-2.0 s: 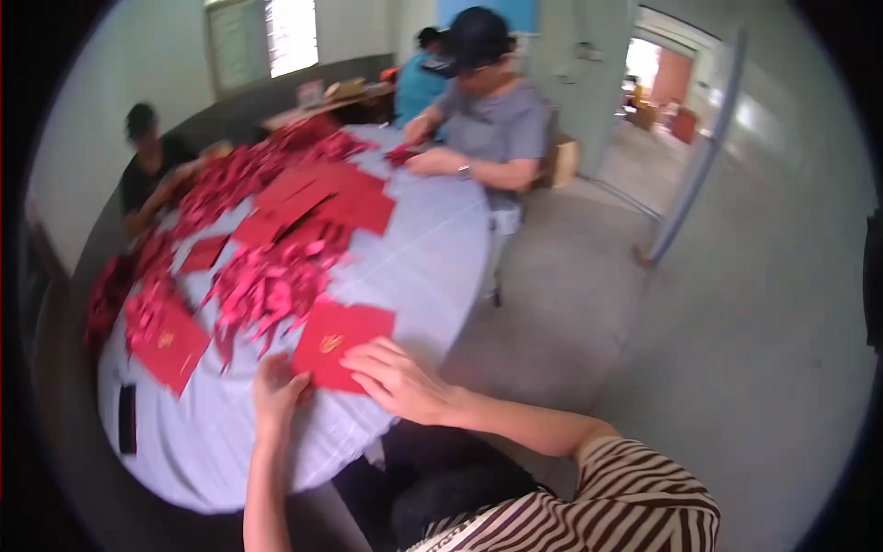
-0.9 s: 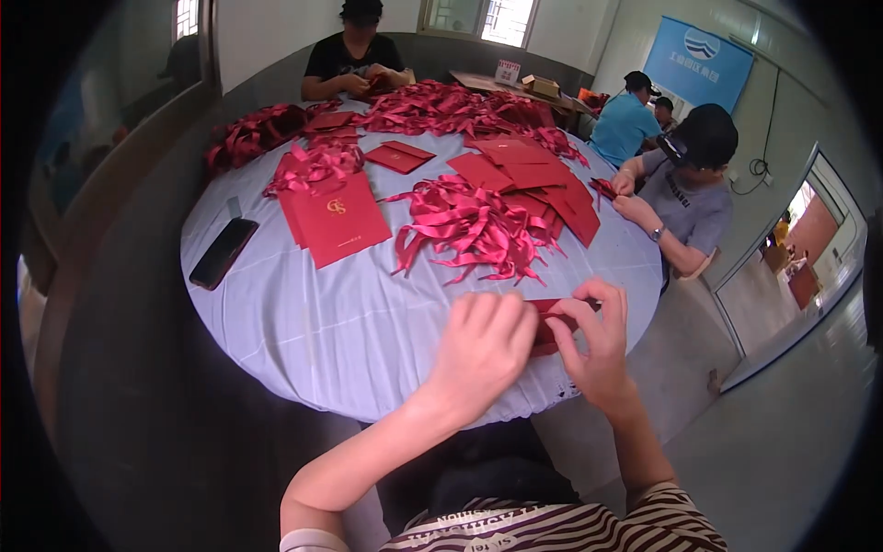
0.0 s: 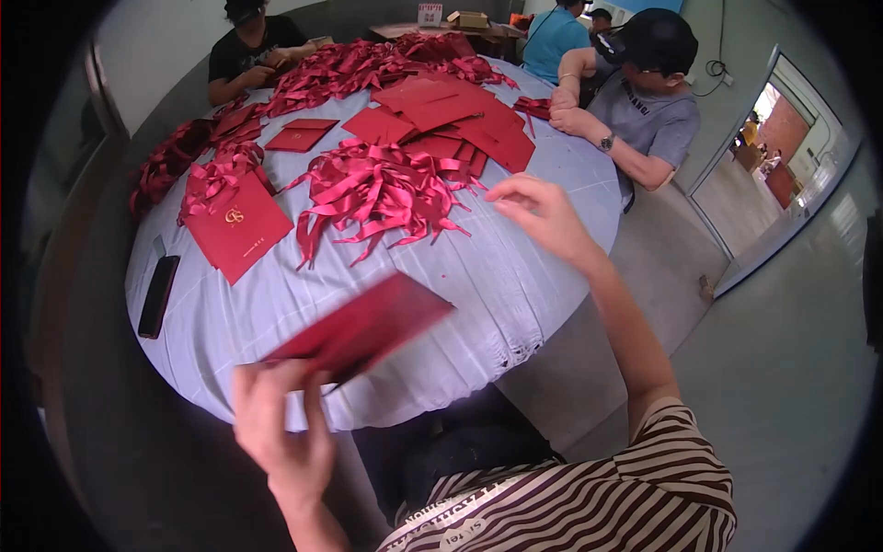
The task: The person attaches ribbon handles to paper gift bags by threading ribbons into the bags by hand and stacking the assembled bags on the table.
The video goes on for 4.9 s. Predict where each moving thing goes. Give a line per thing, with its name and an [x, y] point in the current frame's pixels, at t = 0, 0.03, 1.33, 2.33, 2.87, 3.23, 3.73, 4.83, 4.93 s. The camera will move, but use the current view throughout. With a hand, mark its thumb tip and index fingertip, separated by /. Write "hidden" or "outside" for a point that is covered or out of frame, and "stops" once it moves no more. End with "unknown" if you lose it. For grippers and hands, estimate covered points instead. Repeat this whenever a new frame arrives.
red paper gift bag with gold logo: [362, 331] [353, 323] [387, 271] [374, 275] [373, 277] [369, 285] stops
pink satin ribbon: hidden hidden [469, 274] [441, 352] [435, 348] [436, 333] [421, 338] [419, 348] [418, 350]
left hand: [309, 381]/[305, 367] [296, 376]/[290, 363] [329, 272]/[337, 245] [317, 271]/[329, 234] [312, 270]/[329, 236] [309, 267]/[334, 232] [317, 279]/[338, 239] [326, 277]/[338, 241] [330, 279]/[342, 245]
right hand: [500, 206]/[492, 198] [492, 209]/[486, 200] [497, 202]/[489, 199] [414, 389]/[430, 361] [418, 311]/[418, 305] [382, 280]/[368, 286] [374, 269]/[373, 268] stops

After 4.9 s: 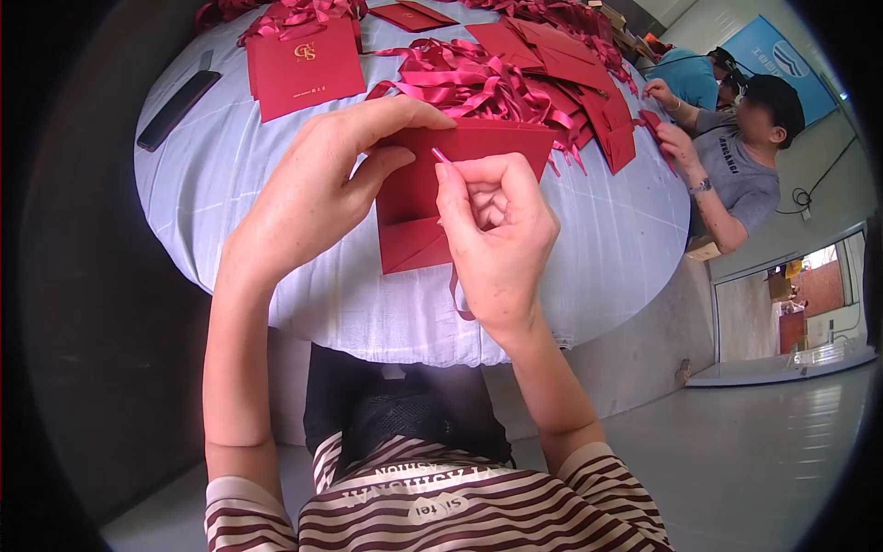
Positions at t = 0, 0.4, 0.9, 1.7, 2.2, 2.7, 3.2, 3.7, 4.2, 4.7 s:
red paper gift bag with gold logo: [441, 193] [452, 193] [488, 191] [547, 195] [572, 219] [556, 225] [554, 247] [561, 250] [572, 250] [572, 243]
pink satin ribbon: [457, 293] [458, 292] [459, 297] [459, 306] [567, 278] [514, 322] [508, 317] [515, 315] [513, 268] [505, 255]
left hand: [399, 155]/[438, 124] [410, 168]/[446, 134] [434, 197]/[475, 163] [473, 210]/[518, 177] [487, 199]/[515, 191] [506, 207]/[540, 197] [497, 213]/[532, 194] [500, 223]/[533, 206] [501, 232]/[531, 221] [498, 238]/[556, 213]
right hand: [445, 172]/[461, 174] [449, 179]/[463, 186] [453, 202]/[471, 212] [482, 207]/[490, 218] [495, 215]/[509, 224] [527, 225]/[576, 197] [526, 219]/[522, 215] [528, 208]/[518, 211] [540, 119]/[530, 124] [527, 62]/[513, 73]

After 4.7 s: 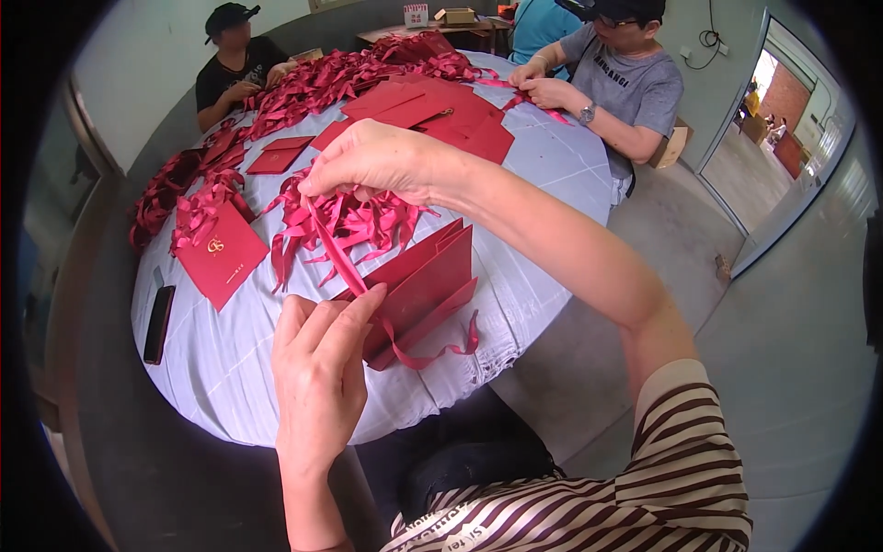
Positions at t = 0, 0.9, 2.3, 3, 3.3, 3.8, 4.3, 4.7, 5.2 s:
red paper gift bag with gold logo: [411, 295] [355, 297] [365, 323] [370, 313] [374, 311] [377, 312] [376, 305] [381, 305] [374, 310]
pink satin ribbon: [386, 328] [386, 310] [390, 362] [408, 302] [416, 312] [419, 307] [420, 303] [424, 301] [402, 302]
left hand: [355, 329]/[373, 288] [293, 289]/[294, 270] [351, 281]/[348, 267] [347, 286]/[346, 270] [361, 293]/[359, 275] [354, 290]/[356, 272] [364, 289]/[366, 270] [368, 291]/[373, 272] [364, 299]/[359, 268]
right hand: [302, 190]/[306, 201] [450, 341]/[449, 335] [405, 292]/[394, 298] [393, 291]/[404, 294] [394, 295]/[408, 300] [396, 294]/[408, 301] [394, 288]/[409, 296] [398, 294]/[410, 298] [407, 260]/[409, 248]

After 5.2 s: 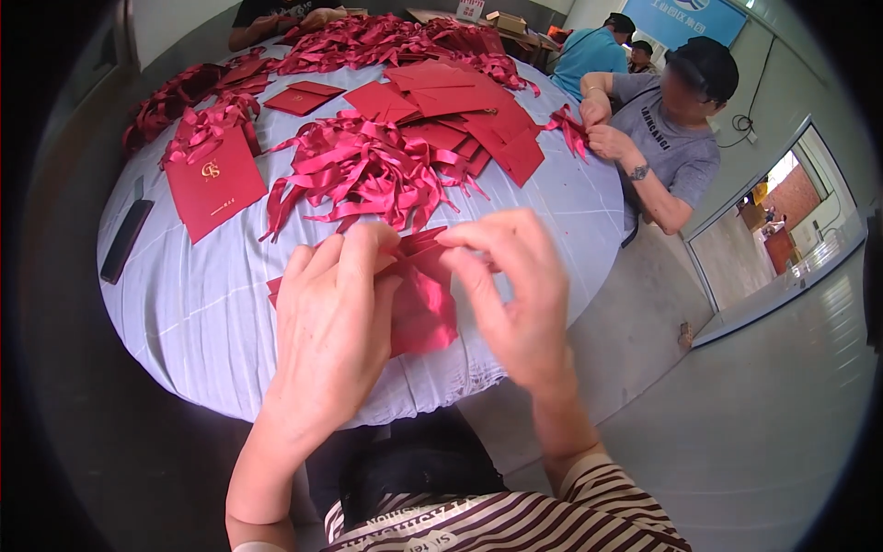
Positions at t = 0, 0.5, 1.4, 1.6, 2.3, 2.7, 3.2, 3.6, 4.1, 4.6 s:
red paper gift bag with gold logo: [397, 297] [415, 315] [412, 311] [407, 319] [384, 317] [375, 331] [376, 354] [364, 368] stops
pink satin ribbon: [430, 297] [452, 316] [430, 247] [419, 245] [404, 327] [375, 341] [366, 312] [355, 314] [354, 311] [349, 320]
left hand: [387, 281]/[396, 247] [400, 292]/[406, 259] [397, 310]/[407, 290] [398, 311]/[405, 294] [327, 284]/[327, 279] [326, 276]/[330, 298] [329, 241]/[330, 260] [323, 258]/[322, 275] [335, 299]/[300, 268] [372, 411]/[391, 354]
right hand: [447, 254]/[454, 241] [430, 269]/[437, 259] [448, 178]/[416, 190] [424, 267]/[395, 258] [425, 239]/[408, 246] [406, 232]/[396, 244] [383, 255]/[375, 266] [367, 277]/[369, 281] [384, 275]/[390, 228] [388, 244]/[391, 219]

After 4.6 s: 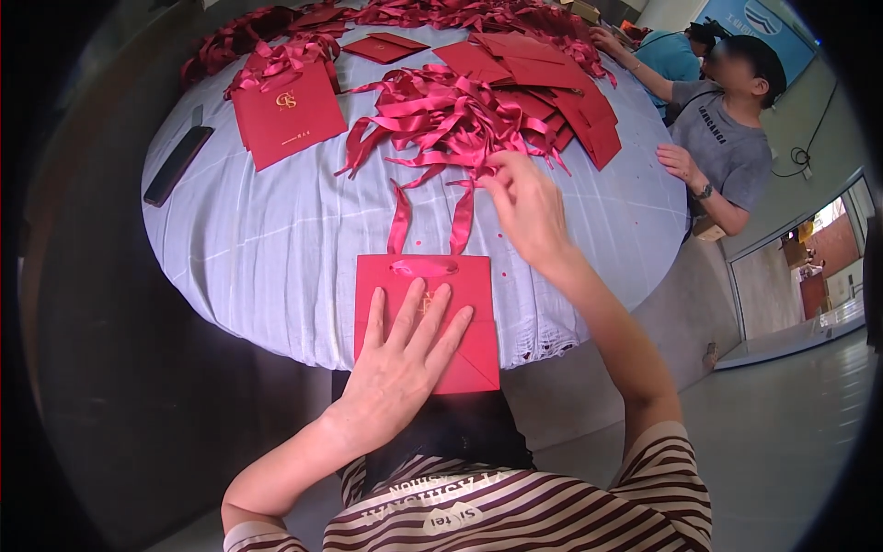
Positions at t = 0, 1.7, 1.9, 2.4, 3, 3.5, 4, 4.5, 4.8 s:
red paper gift bag with gold logo: [426, 323] [438, 207] [434, 220] [441, 241] [454, 243] [428, 211] [442, 213] stops
pink satin ribbon: [425, 265] [424, 148] [408, 153] [428, 177] [431, 209] [407, 140] [420, 140] [415, 140] [417, 133]
pink satin ribbon: hidden hidden hidden hidden [543, 137] [559, 186] [544, 173] [598, 230] [602, 224]
left hand: [429, 364]/[465, 307] [345, 224]/[328, 159] [369, 208]/[408, 157] [394, 236]/[410, 208] [387, 269]/[390, 245] [370, 207]/[375, 184] stops
right hand: [474, 196]/[480, 171] [500, 189]/[482, 128] [497, 200]/[460, 158] [468, 248]/[466, 205] [545, 118]/[548, 106] [596, 219]/[605, 216] [548, 177]/[559, 164] [599, 227]/[610, 226] [555, 192]/[567, 188]

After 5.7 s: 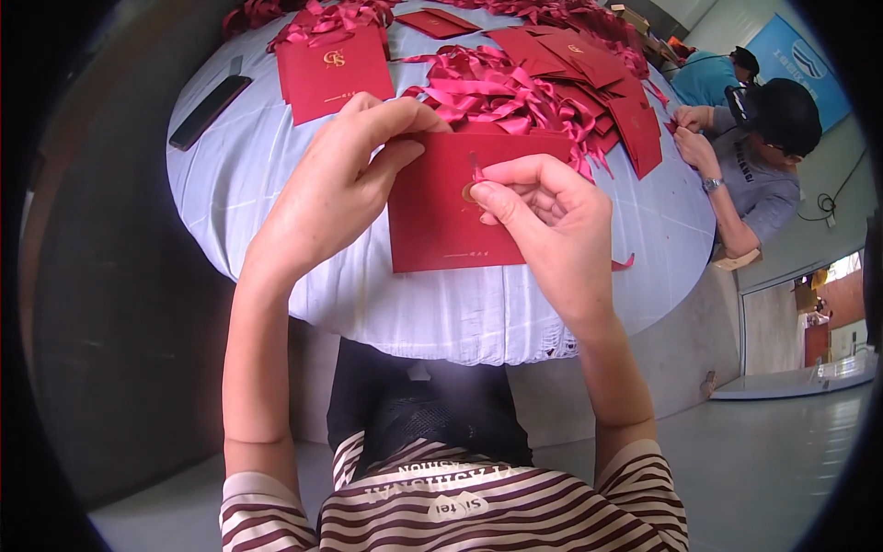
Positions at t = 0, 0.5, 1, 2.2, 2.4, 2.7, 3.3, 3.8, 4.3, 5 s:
red paper gift bag with gold logo: [466, 201] [450, 206] [456, 205] [498, 202] [502, 205] [503, 204] [512, 206] [471, 231] [500, 232] [509, 225]
pink satin ribbon: hidden hidden [397, 104] [503, 165] [502, 164] [502, 167] [505, 153] [464, 162] [496, 159] [536, 156]
pink satin ribbon: [566, 241] [543, 244] [515, 236] [533, 270] [539, 276] [519, 273] [517, 263] [533, 312] [521, 312] [492, 272]
left hand: [410, 145]/[429, 127] [406, 140]/[434, 126] [424, 179]/[447, 144] [430, 251]/[468, 202] [436, 256]/[473, 205] [439, 255]/[474, 206] [434, 220]/[464, 176] [430, 224]/[438, 181] [428, 228]/[429, 188] [417, 224]/[454, 195]
right hand: [482, 190]/[481, 178] [460, 187]/[465, 183] [461, 191]/[468, 197] [460, 229]/[458, 235] [456, 232]/[456, 238] [461, 229]/[470, 238] [473, 235]/[481, 220] [497, 198]/[505, 183] [472, 203]/[459, 200] [453, 93]/[452, 101]

